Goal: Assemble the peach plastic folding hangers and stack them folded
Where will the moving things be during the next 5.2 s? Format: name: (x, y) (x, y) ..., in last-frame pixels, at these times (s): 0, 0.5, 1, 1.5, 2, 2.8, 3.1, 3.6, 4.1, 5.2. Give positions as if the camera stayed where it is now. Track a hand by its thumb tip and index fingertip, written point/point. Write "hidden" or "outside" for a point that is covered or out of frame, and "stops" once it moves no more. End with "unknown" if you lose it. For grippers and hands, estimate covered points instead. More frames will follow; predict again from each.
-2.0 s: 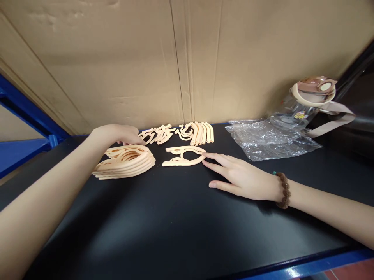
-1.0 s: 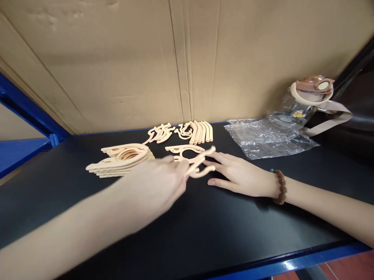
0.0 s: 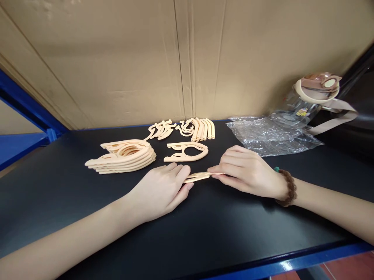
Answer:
peach plastic hanger clip: (202, 174) (197, 178) (197, 177) (198, 173) (197, 172) (197, 172) (195, 171) (192, 170) (190, 170) (194, 171)
peach plastic hanger clip: (197, 179) (194, 188) (197, 188) (199, 184) (198, 178) (197, 178) (196, 178) (192, 177) (191, 177) (193, 178)
left hand: (190, 182)/(182, 186) (195, 189)/(186, 187) (195, 193)/(191, 185) (195, 189)/(191, 186) (194, 181)/(190, 181) (194, 180)/(192, 177) (192, 179)/(190, 178) (186, 177)/(184, 179) (183, 178)/(182, 180) (189, 180)/(193, 172)
right hand: (217, 177)/(210, 173) (213, 191)/(211, 188) (214, 191)/(209, 185) (212, 185)/(211, 179) (212, 178)/(206, 174) (212, 177)/(206, 172) (211, 165)/(207, 160) (185, 126)/(189, 128) unknown

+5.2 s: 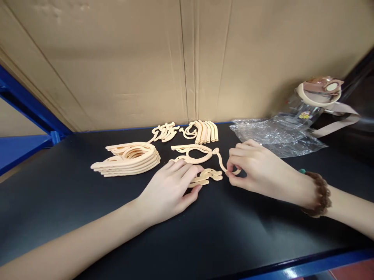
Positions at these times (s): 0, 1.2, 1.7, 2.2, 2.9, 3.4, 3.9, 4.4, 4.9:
peach plastic hanger hook: (224, 168) (231, 181) (235, 186) (235, 186) (235, 186) (233, 187) (232, 188) (230, 188) (234, 181)
curved peach plastic hanger arm: hidden hidden (216, 129) (221, 130) (223, 116) (208, 201) (203, 195) stops
curved peach plastic hanger arm: hidden hidden (213, 129) (218, 131) (220, 119) (209, 209) (205, 202) stops
left hand: (199, 183)/(202, 175) (202, 183)/(203, 176) (199, 180)/(201, 174) (199, 179)/(201, 174) (193, 175)/(199, 173) (182, 165)/(192, 165) (184, 167)/(193, 169) (184, 170)/(192, 172) (189, 170)/(195, 171)
right hand: (230, 170)/(236, 176) (236, 184)/(248, 192) (221, 130)/(223, 130) (215, 128)/(220, 121) (218, 120)/(225, 105) (224, 208)/(215, 199) (210, 204)/(205, 199) (234, 168)/(223, 169) (240, 163)/(232, 165)

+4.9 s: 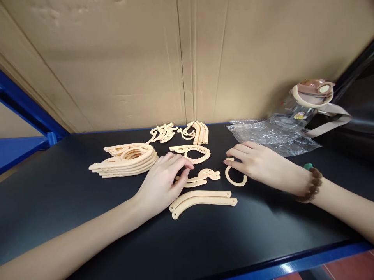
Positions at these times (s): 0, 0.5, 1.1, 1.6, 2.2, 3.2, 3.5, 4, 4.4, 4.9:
peach plastic hanger hook: (230, 180) (240, 155) (231, 157) (232, 156) (232, 156) (232, 156) (236, 152) (236, 167) (234, 162) (220, 155)
curved peach plastic hanger arm: (200, 193) (200, 193) (200, 193) (200, 193) (200, 193) (227, 210) (231, 196) (236, 186) stops
curved peach plastic hanger arm: (204, 201) (204, 201) (204, 201) (204, 201) (204, 201) (229, 219) (231, 217) (214, 247) (196, 246) (188, 205)
left hand: (186, 170)/(192, 171) (194, 177)/(198, 173) (197, 180)/(198, 180) (193, 171)/(194, 172) (199, 184)/(200, 183) (208, 220)/(218, 210) (217, 225)/(227, 205) (213, 241)/(211, 247) (212, 229)/(197, 232) (187, 207)/(179, 220)
right hand: (236, 163)/(229, 165) (231, 164)/(235, 170) (224, 171)/(223, 173) (224, 171)/(221, 168) (225, 172)/(221, 169) (226, 171)/(222, 168) (229, 167)/(224, 165) (233, 188)/(226, 182) (230, 182)/(223, 171) (213, 171)/(203, 149)

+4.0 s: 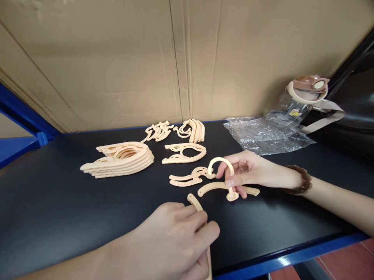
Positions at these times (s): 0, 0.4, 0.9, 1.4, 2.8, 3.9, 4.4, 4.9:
peach plastic hanger hook: (228, 165) (227, 160) (212, 152) (208, 148) (206, 155) (214, 151) (217, 150) (221, 152)
curved peach plastic hanger arm: (207, 245) (190, 244) (182, 205) (181, 178) (179, 174) (173, 176) (173, 178) (171, 181)
left hand: (205, 240)/(203, 246) (204, 228)/(189, 231) (180, 206)/(171, 219) (183, 182)/(181, 184) (190, 186)/(198, 183) (191, 190)/(199, 186) (193, 191)/(200, 183) (194, 189)/(197, 181)
right hand: (225, 186)/(219, 180) (223, 180)/(216, 169) (205, 170)/(196, 147) (203, 162)/(196, 143) (205, 169)/(196, 153) (206, 173)/(210, 158) (207, 173)/(212, 158) (208, 169)/(205, 142)

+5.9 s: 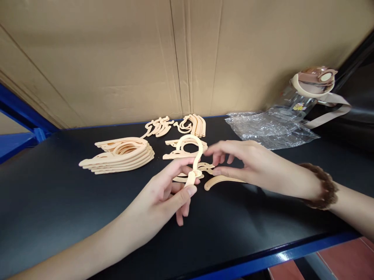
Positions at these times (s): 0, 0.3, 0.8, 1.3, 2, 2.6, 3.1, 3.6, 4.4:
peach plastic hanger hook: (199, 144) (184, 142) (183, 142) (189, 149) (197, 152) (201, 156) (202, 156) (200, 156) (207, 164)
curved peach plastic hanger arm: (230, 179) (229, 177) (222, 184) (218, 189) (217, 184) (214, 187) (214, 189) (219, 192) (225, 194)
curved peach plastic hanger arm: (182, 196) (165, 204) (164, 204) (165, 208) (168, 212) (169, 215) (171, 214) (172, 212) (175, 203)
left hand: (197, 185)/(201, 163) (193, 174)/(197, 155) (189, 163)/(196, 160) (194, 166)/(202, 170) (198, 172)/(210, 179) (203, 181)/(213, 185) (205, 184)/(211, 194) (204, 184)/(210, 198) (203, 194)/(193, 218)
right hand: (213, 172)/(204, 156) (221, 182)/(219, 176) (218, 185)/(220, 188) (218, 182)/(216, 189) (214, 190)/(216, 191) (213, 191)/(223, 190) (213, 193)/(223, 191) (211, 196)/(221, 200) (212, 203)/(230, 201)

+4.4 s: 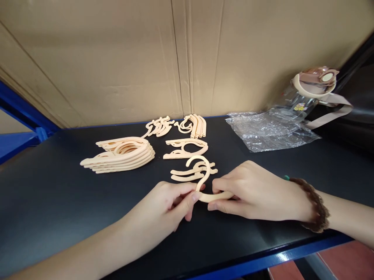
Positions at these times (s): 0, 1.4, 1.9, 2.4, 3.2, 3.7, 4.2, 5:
peach plastic hanger hook: (207, 165) (197, 165) (204, 152) (193, 176) (195, 177) (207, 186) (220, 182) (221, 185)
curved peach plastic hanger arm: (224, 195) (208, 166) (213, 150) (203, 168) (207, 172) (215, 182) (223, 178) (221, 178)
curved peach plastic hanger arm: (175, 204) (181, 205) (198, 195) (201, 197) (194, 197) (200, 206) (223, 196) (223, 196)
left hand: (203, 195)/(192, 218) (204, 207)/(194, 205) (199, 198)/(205, 195) (201, 194)/(198, 180) (204, 203)/(201, 170) (205, 208)/(207, 185) (184, 176)/(192, 172) (175, 172)/(188, 167)
right hand: (211, 204)/(229, 201) (213, 186)/(212, 188) (219, 160)/(216, 155) (213, 175)/(210, 174) (210, 186)/(203, 170) (220, 187)/(226, 186) (228, 180)/(238, 178) (214, 180)/(211, 176)

